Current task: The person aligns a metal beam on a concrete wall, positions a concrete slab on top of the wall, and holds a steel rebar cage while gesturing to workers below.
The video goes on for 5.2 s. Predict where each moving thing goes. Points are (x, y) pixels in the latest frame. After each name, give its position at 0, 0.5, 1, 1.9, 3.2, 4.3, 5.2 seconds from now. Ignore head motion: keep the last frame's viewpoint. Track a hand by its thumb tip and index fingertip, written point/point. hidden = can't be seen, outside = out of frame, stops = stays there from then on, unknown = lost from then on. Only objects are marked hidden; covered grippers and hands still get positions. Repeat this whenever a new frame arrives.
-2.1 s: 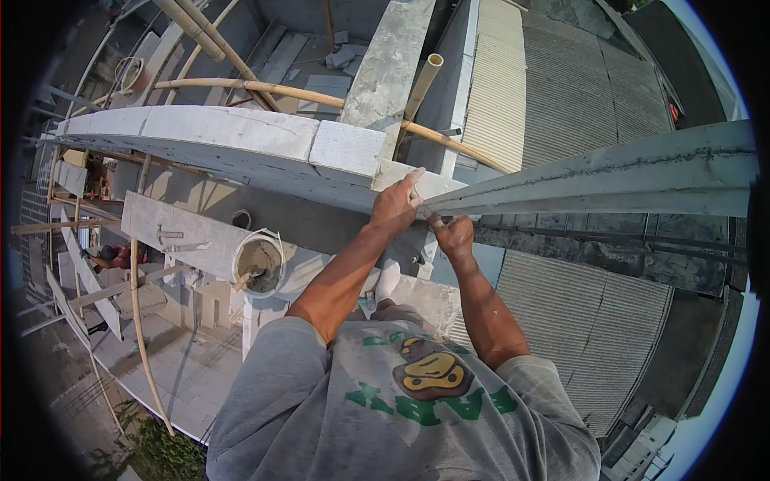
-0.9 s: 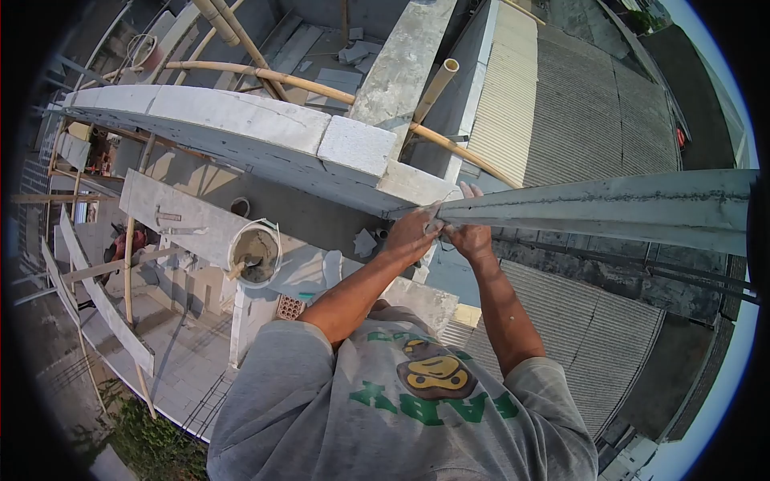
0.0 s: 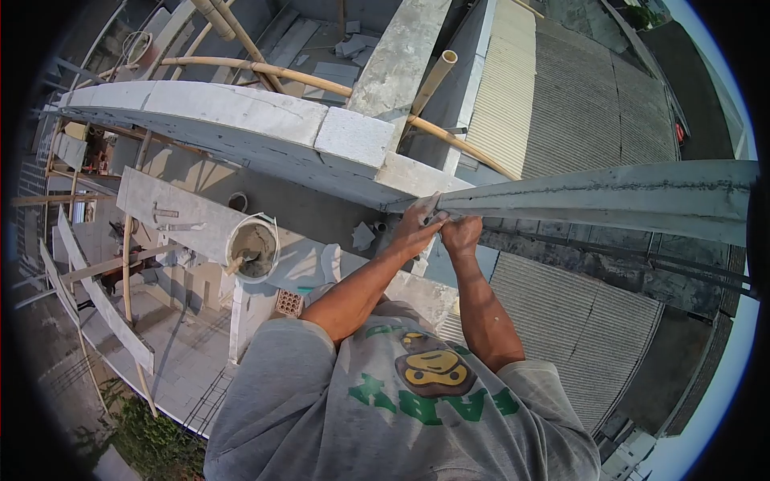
left hand: (446, 218)/(438, 193) (445, 222)/(434, 194) (441, 221)/(433, 197) (440, 222)/(434, 201) (316, 262)/(307, 262) (264, 282)/(270, 287) (294, 363)/(306, 358)
right hand: (443, 212)/(448, 202) (445, 211)/(451, 199) (445, 214)/(454, 201) (446, 213)/(453, 207) (434, 276)/(445, 268) (373, 260)/(386, 245) (212, 244)/(213, 235)

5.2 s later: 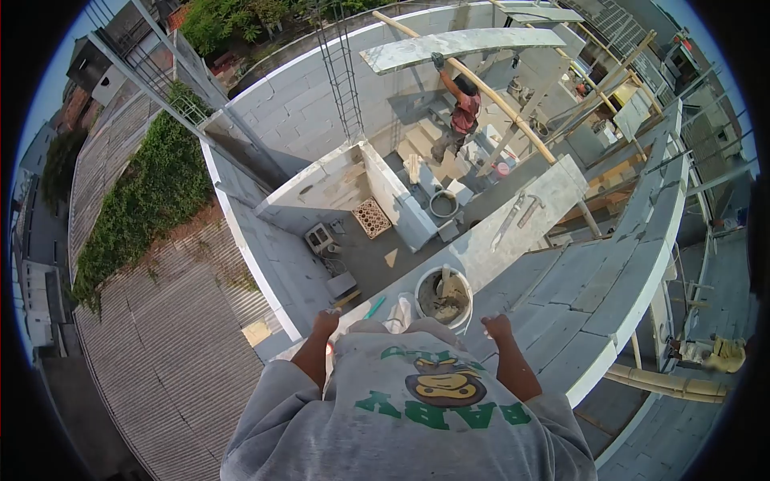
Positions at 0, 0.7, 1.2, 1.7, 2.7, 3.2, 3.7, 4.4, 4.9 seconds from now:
left hand: (338, 311)/(334, 317) (340, 335)/(342, 340) (336, 331)/(338, 337) (328, 352)/(333, 356) (352, 334)/(353, 339) (348, 331)/(348, 337) (343, 332)/(349, 338) (323, 371)/(325, 371) (319, 383)/(319, 388)
right hand: (482, 320)/(488, 323) (462, 298)/(470, 296) (472, 310)/(481, 313) (454, 305)/(462, 299) (475, 306)/(483, 302) (475, 300)/(483, 296) (477, 294)/(485, 293) (444, 306)/(452, 305) (455, 337)/(470, 341)

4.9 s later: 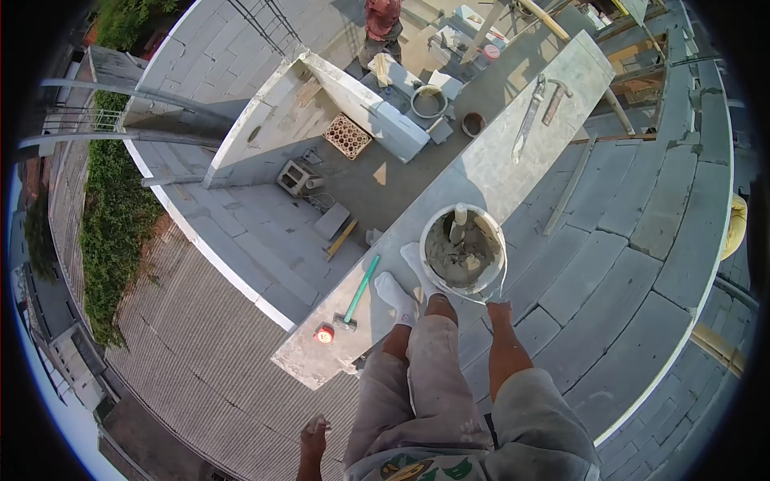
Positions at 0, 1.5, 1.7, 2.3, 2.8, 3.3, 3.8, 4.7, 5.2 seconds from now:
white bucket of mortar: (463, 250) (542, 164) (543, 165) (543, 165) (543, 165) (543, 165) hidden hidden hidden
left hand: (320, 421)/(323, 420) (450, 354)/(419, 347) (479, 344)/(452, 330) (491, 359)/(487, 359) (366, 152)/(355, 157) (343, 155)/(333, 159) (303, 245)/(297, 251) outside outside
right hand: (488, 302)/(506, 301) (563, 168)/(567, 159) (546, 221)/(538, 201) (573, 254)/(567, 253) (490, 134)/(502, 122) (481, 149)/(500, 128) (483, 150)/(493, 136) (458, 86)/(472, 90) outside

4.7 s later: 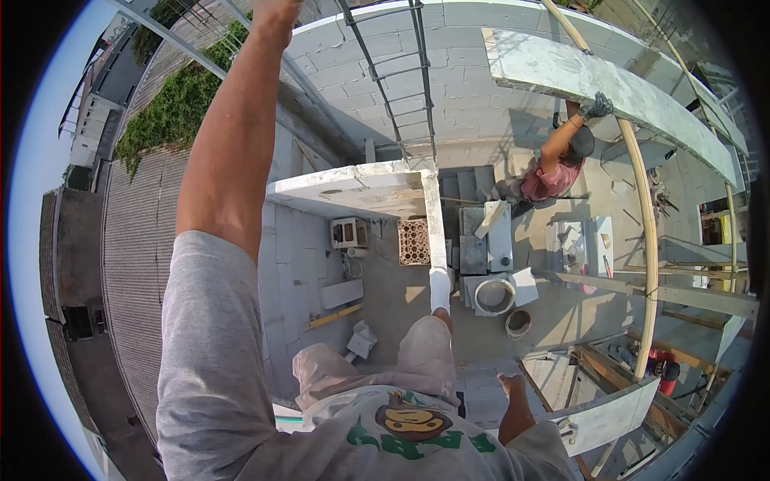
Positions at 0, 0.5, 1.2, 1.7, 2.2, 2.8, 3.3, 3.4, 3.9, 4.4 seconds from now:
left hand: outside outside outside (317, 22)/(326, 25) (253, 39)/(254, 47) (254, 69)/(251, 77) (288, 40)/(287, 45) (277, 50)/(276, 55) (223, 131)/(210, 128) (227, 141)/(214, 136)
right hand: (497, 375)/(507, 382) outside outside outside outside (461, 12)/(479, 28) (433, 25)/(453, 39) (426, 25)/(446, 38) (464, 93)/(482, 118) (432, 77)/(439, 69)

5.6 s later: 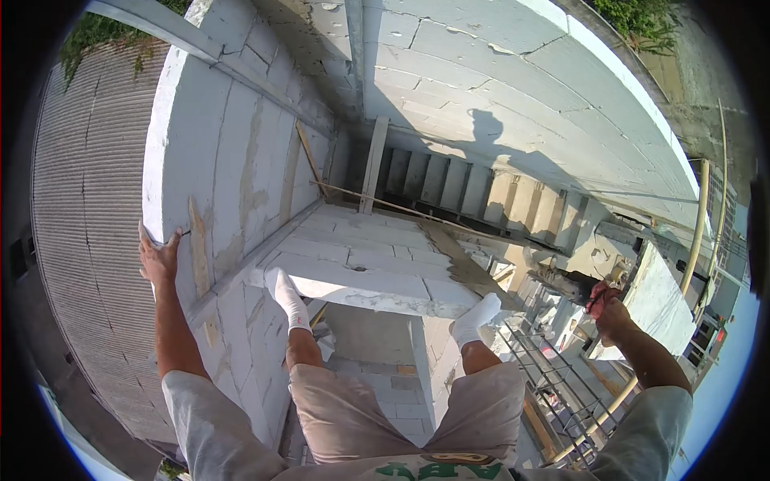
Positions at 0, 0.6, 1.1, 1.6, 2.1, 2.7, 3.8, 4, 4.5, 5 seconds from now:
long grey slab-like plank: (653, 307) (610, 289) (474, 246) (353, 227) (246, 218) (195, 195) (299, 176) (399, 216) (382, 201) (373, 185)
left hand: (183, 231)/(140, 221) (149, 231)/(144, 231) (137, 227)/(147, 229) (133, 229)/(140, 230) (133, 232)/(131, 232) (136, 237)/(132, 236) (149, 233)/(155, 233) (150, 233)/(160, 234) (142, 230)/(155, 241) (147, 233)/(158, 242)
right hand: (608, 337)/(608, 332) (500, 352)/(511, 317) (264, 272)/(277, 232) (179, 246)/(197, 204) (131, 244)/(145, 204) (111, 222)/(125, 184) (232, 211)/(252, 169) (446, 305)/(496, 303) (511, 303)/(493, 300) (509, 301)/(494, 292)

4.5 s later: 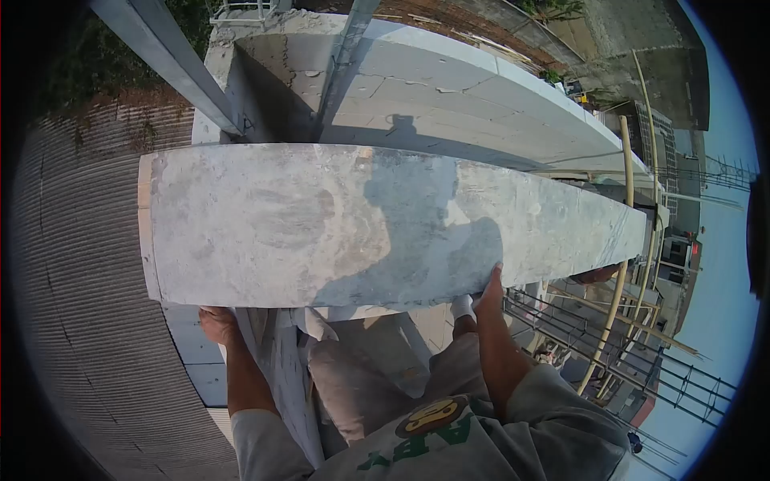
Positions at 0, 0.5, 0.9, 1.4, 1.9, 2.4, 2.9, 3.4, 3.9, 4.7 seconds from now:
long grey slab-like plank: (379, 226) (362, 218) (436, 230) (409, 232) (459, 228) (526, 229) (530, 224) (548, 225) (546, 225) (564, 225)
left hand: (202, 298)/(207, 307) (203, 301)/(209, 308) (204, 298)/(208, 302) (201, 299)/(205, 305) (195, 298)/(183, 307) (446, 247)/(425, 222) unknown
right hand: (500, 265)/(486, 270) (500, 262)/(487, 262) (499, 265)/(496, 285) (496, 265)/(492, 278) (491, 266)/(498, 294) (491, 268)/(496, 294) (544, 266)/(521, 277) (541, 267)/(521, 281) (535, 267)/(521, 276) (566, 280)/(550, 279)

